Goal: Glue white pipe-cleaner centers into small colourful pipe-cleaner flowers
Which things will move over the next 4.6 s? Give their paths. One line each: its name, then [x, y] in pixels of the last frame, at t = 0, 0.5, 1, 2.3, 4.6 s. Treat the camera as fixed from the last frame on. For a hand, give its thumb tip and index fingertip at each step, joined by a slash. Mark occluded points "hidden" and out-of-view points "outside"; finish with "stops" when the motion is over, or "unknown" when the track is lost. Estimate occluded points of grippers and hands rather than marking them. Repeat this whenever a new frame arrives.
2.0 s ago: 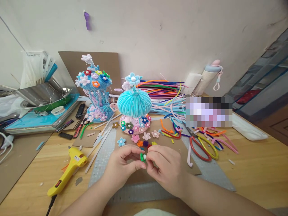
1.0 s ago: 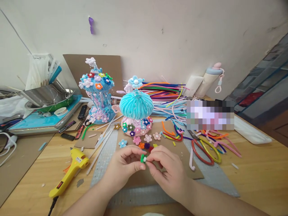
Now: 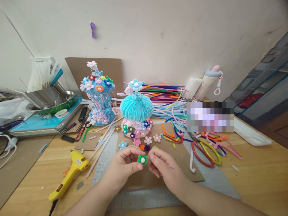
green pipe-cleaner flower: [142, 160] [146, 159] [145, 159] [132, 150] [132, 150]
small white pipe-cleaner flower center: [143, 160] [146, 162] [145, 161] [132, 150] [132, 150]
yellow hot glue gun: [74, 169] [74, 169] [74, 169] [72, 171] [53, 175]
left hand: [146, 165]/[144, 155] [149, 163]/[147, 158] [148, 164]/[146, 162] [67, 179]/[62, 178] [101, 185]/[101, 178]
right hand: [151, 155]/[153, 168] [150, 163]/[156, 172] [149, 164]/[155, 172] [224, 144]/[224, 140] unknown

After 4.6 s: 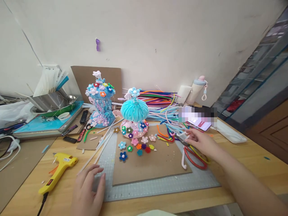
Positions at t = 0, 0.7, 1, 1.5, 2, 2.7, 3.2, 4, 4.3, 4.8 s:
short white pipe cleaner: hidden [190, 128] [158, 147] [174, 153] [212, 143] [180, 160] [157, 179] [156, 182] [152, 181] [150, 180]
left hand: [104, 177]/[103, 172] [108, 177]/[109, 174] [145, 170]/[144, 156] [165, 159]/[161, 165] [191, 178]/[182, 181] [172, 162]/[167, 174] [146, 180]/[146, 185] [144, 182]/[146, 186] [143, 183]/[146, 186] [147, 181]/[146, 182]

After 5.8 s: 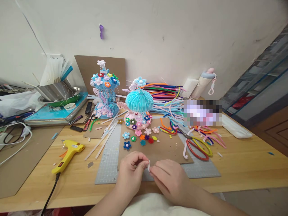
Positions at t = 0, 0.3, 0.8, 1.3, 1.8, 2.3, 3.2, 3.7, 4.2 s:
short white pipe cleaner: [149, 165] [152, 164] [151, 159] [151, 160] [152, 162] [153, 163] [150, 158] [153, 166] [151, 160]
right hand: [155, 172]/[152, 174] [154, 161]/[151, 164] [155, 165]/[154, 170] [157, 161]/[154, 165] [156, 164]/[153, 167] [158, 160]/[155, 164] [156, 169]/[155, 175] [154, 163]/[160, 174] [159, 165]/[153, 169]

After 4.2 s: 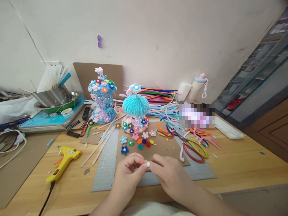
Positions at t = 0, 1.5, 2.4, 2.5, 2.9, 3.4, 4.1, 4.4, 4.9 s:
short white pipe cleaner: [148, 164] [148, 169] [147, 175] [149, 179] [145, 177] [144, 177] [145, 166] [151, 166] [157, 159]
left hand: [148, 164]/[146, 167] [143, 167]/[148, 163] [142, 178]/[148, 177] [143, 180]/[148, 184] [144, 167]/[145, 178] [147, 175]/[144, 188] [122, 169]/[124, 162] [150, 167]/[153, 165] [160, 161]/[153, 162]
right hand: [156, 168]/[151, 173] [149, 165]/[152, 171] [148, 175]/[153, 181] [148, 178]/[153, 184] [152, 175]/[151, 184] [150, 179]/[152, 188] [149, 166]/[149, 173] [152, 163]/[152, 171] [188, 147]/[187, 145]

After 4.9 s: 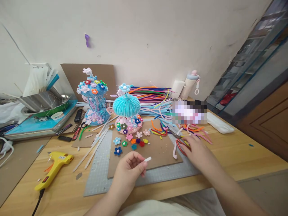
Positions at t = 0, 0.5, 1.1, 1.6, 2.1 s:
short white pipe cleaner: [147, 160] [141, 162] [143, 155] [152, 159] [163, 150]
scissors with red and yellow handles: [181, 143] [176, 156] [167, 179] [169, 182] [175, 175]
left hand: [150, 161]/[144, 162] [141, 161]/[139, 159] [141, 158]/[137, 155] [152, 161]/[148, 160] [164, 151]/[158, 151]

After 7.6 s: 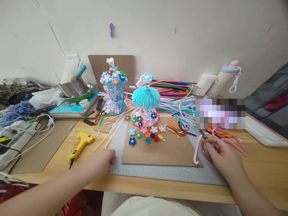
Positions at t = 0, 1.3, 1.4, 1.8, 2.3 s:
scissors with red and yellow handles: [208, 146] [199, 136] stops
left hand: [108, 168]/[112, 166] [149, 150]/[150, 147] [149, 149]/[149, 145] [146, 145]/[148, 146] [148, 146]/[147, 146]
right hand: [206, 143]/[206, 142] [147, 144]/[149, 147] [148, 142]/[149, 145] [148, 141]/[150, 145] [150, 147]/[150, 149]

